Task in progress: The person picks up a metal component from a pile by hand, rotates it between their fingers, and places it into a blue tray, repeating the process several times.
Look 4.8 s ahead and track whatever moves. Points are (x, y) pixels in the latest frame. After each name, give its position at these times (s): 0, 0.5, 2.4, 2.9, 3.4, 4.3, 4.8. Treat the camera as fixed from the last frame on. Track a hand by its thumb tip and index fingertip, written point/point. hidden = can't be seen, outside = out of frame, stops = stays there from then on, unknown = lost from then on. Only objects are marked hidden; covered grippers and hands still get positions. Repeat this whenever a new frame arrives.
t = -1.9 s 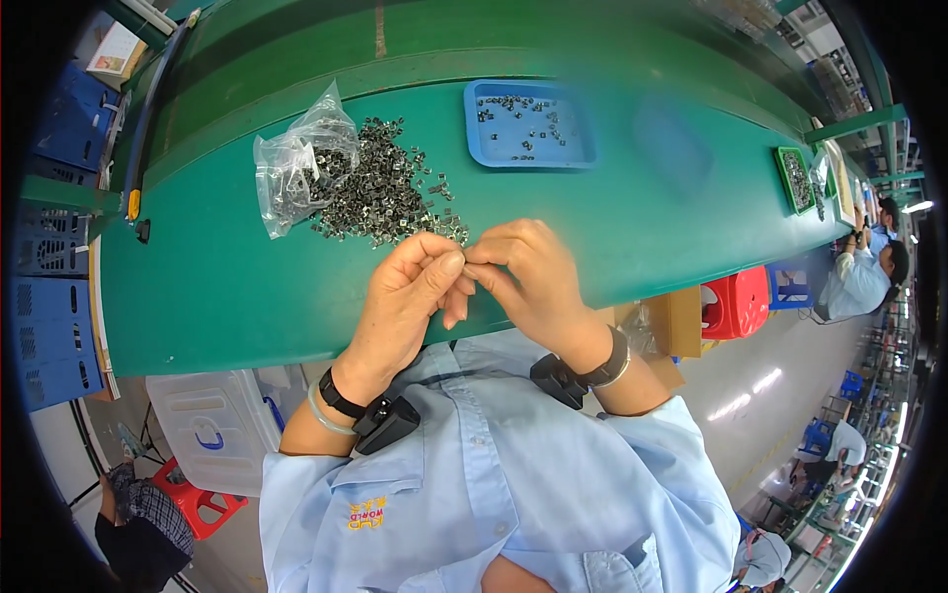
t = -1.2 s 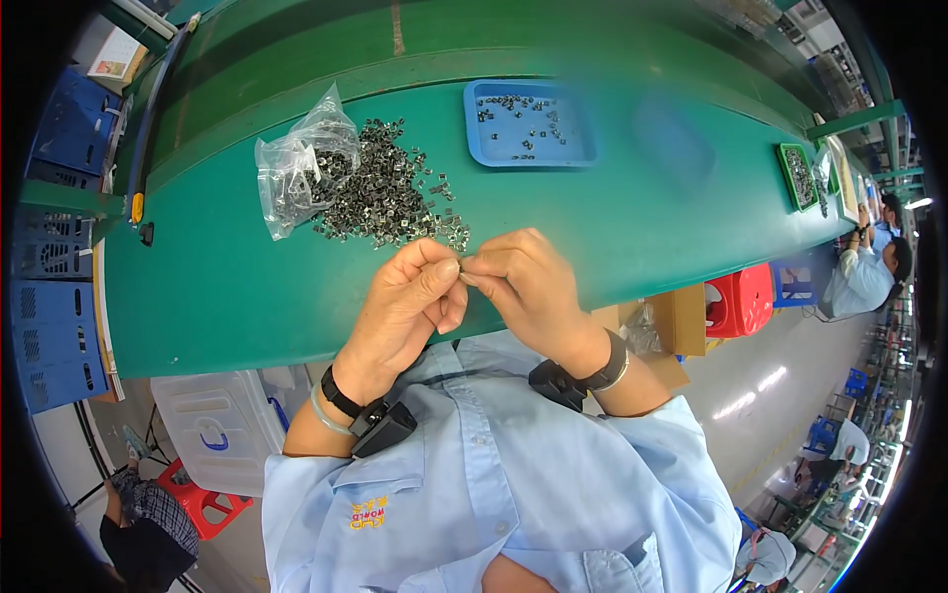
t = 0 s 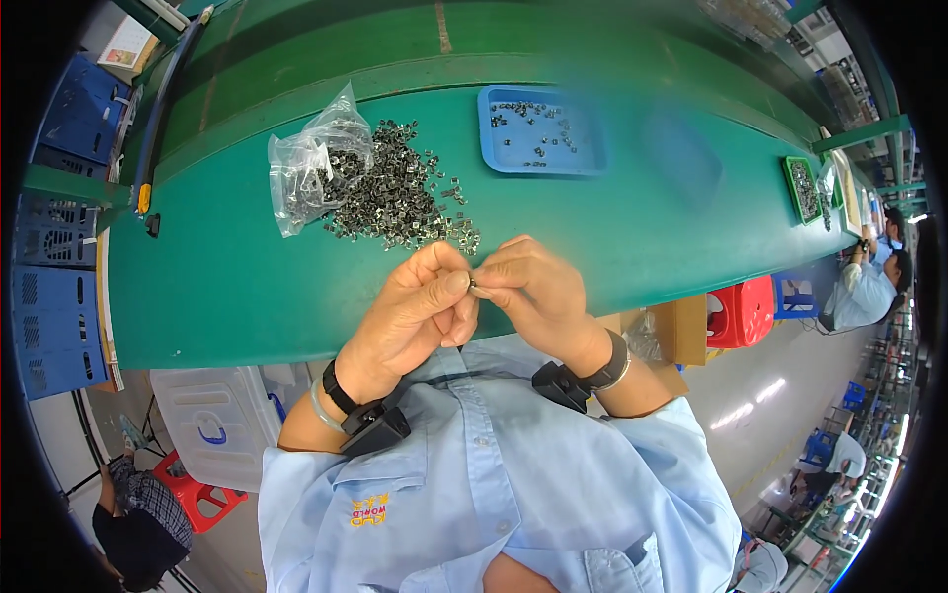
small dark metal clip: hidden hidden hidden (495, 229) (492, 229) (478, 267) (470, 274)
left hand: (456, 270)/(459, 279) (458, 254)/(467, 270) (439, 251)/(448, 252) (435, 257)/(444, 257) (441, 256)/(452, 257) (464, 260)/(472, 266) (456, 266)/(461, 273)
right hand: (478, 287)/(481, 279) (482, 277)/(486, 270) (503, 218)/(506, 209) (517, 230)/(511, 220) (509, 237)/(511, 223) (486, 276)/(486, 263) (476, 287)/(481, 275)

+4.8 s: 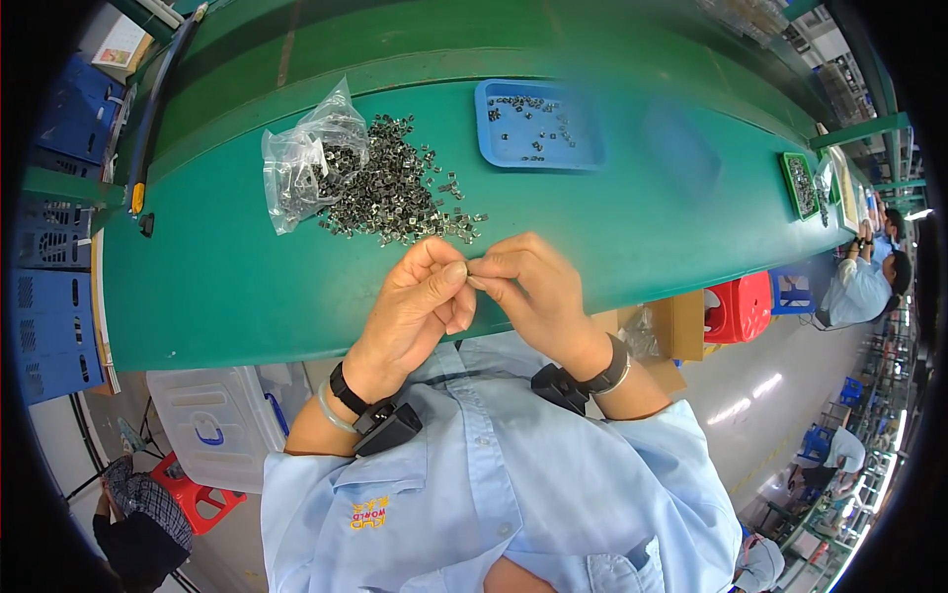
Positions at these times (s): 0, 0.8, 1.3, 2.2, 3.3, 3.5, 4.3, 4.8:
small dark metal clip: hidden hidden hidden hidden (473, 254) (472, 257) (463, 260) (462, 273)
left hand: (454, 262)/(460, 269) (452, 269)/(459, 274) (454, 261)/(463, 270) (418, 253)/(433, 253) (461, 251)/(476, 255) (453, 250)/(470, 253) (450, 253)/(465, 259) (450, 265)/(454, 274)
right hand: (474, 283)/(480, 271) (476, 284)/(482, 277) (474, 280)/(481, 271) (542, 145)/(545, 132) (482, 267)/(486, 246) (475, 269)/(479, 249) (475, 270)/(481, 256) (470, 282)/(473, 268)

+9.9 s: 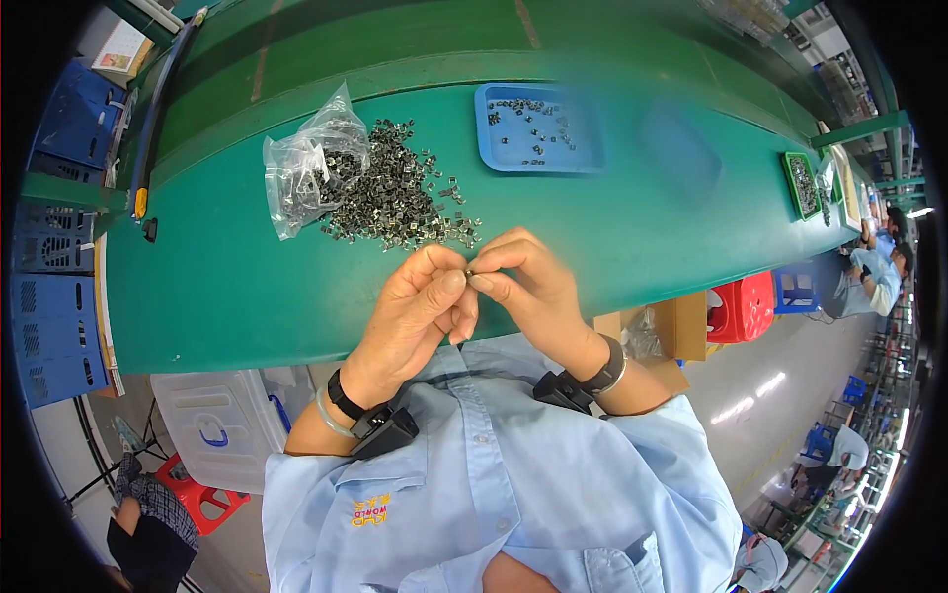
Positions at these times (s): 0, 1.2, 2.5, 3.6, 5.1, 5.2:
small dark metal clip: hidden hidden (479, 223) (467, 268) hidden hidden
left hand: (454, 271)/(465, 274) (459, 257)/(469, 273) (420, 256)/(438, 261) (451, 263)/(469, 267) (435, 260)/(450, 260) (441, 260)/(455, 260)
right hand: (477, 281)/(477, 272) (484, 264)/(480, 264) (491, 230)/(492, 216) (480, 270)/(457, 215) (489, 243)/(492, 230) (495, 245)/(499, 230)

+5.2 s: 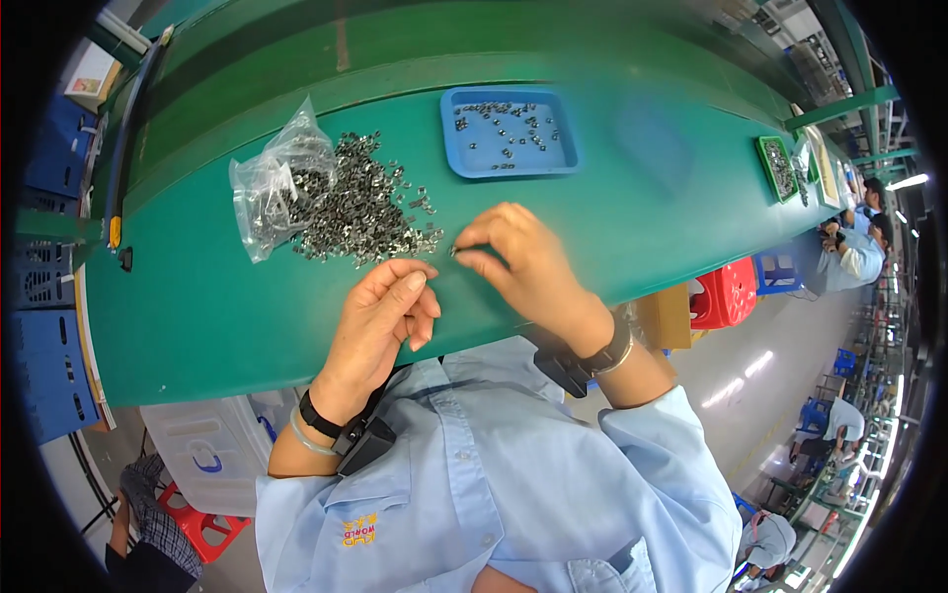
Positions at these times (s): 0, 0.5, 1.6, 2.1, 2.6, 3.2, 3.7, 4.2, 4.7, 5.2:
small dark metal clip: (455, 251) (457, 268) (454, 255) (457, 258) (463, 268) (459, 265) (451, 267) (465, 280) (472, 297) (467, 294)
left hand: (416, 274)/(430, 273) (442, 270)/(460, 260) (440, 253)/(455, 256) (445, 264)/(451, 257) (444, 266)/(460, 268) (444, 259)/(466, 262) (438, 262)/(451, 267) (448, 290)/(454, 281) (461, 309)/(467, 302) (457, 300)/(459, 295)
right hand: (470, 255)/(473, 239) (470, 273)/(472, 255) (464, 265)/(454, 245) (469, 263)/(466, 248) (473, 271)/(467, 255) (470, 269)/(462, 255) (459, 270)/(452, 256) (477, 283)/(466, 260) (487, 299)/(469, 281) (478, 302)/(466, 280)

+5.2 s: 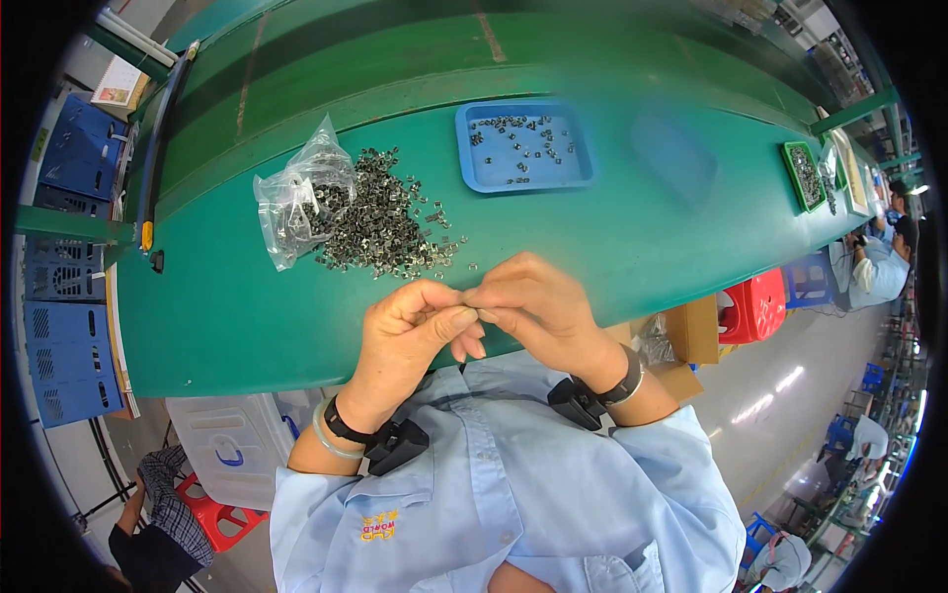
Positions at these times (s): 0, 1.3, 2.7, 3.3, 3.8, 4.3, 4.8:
small dark metal clip: (474, 307) (455, 293) (446, 292) (449, 292) (448, 290) (449, 284) (548, 134)
left hand: (464, 313)/(467, 307) (437, 287)/(457, 291) (425, 288)/(459, 286) (432, 287)/(461, 290) (428, 283)/(459, 294) (429, 280)/(463, 288) (405, 275)/(438, 272)
right hand: (486, 315)/(472, 294) (471, 301)/(463, 286) (464, 302)/(454, 288) (468, 302)/(457, 287) (465, 304)/(457, 282) (460, 294)/(459, 276) (553, 145)/(557, 131)

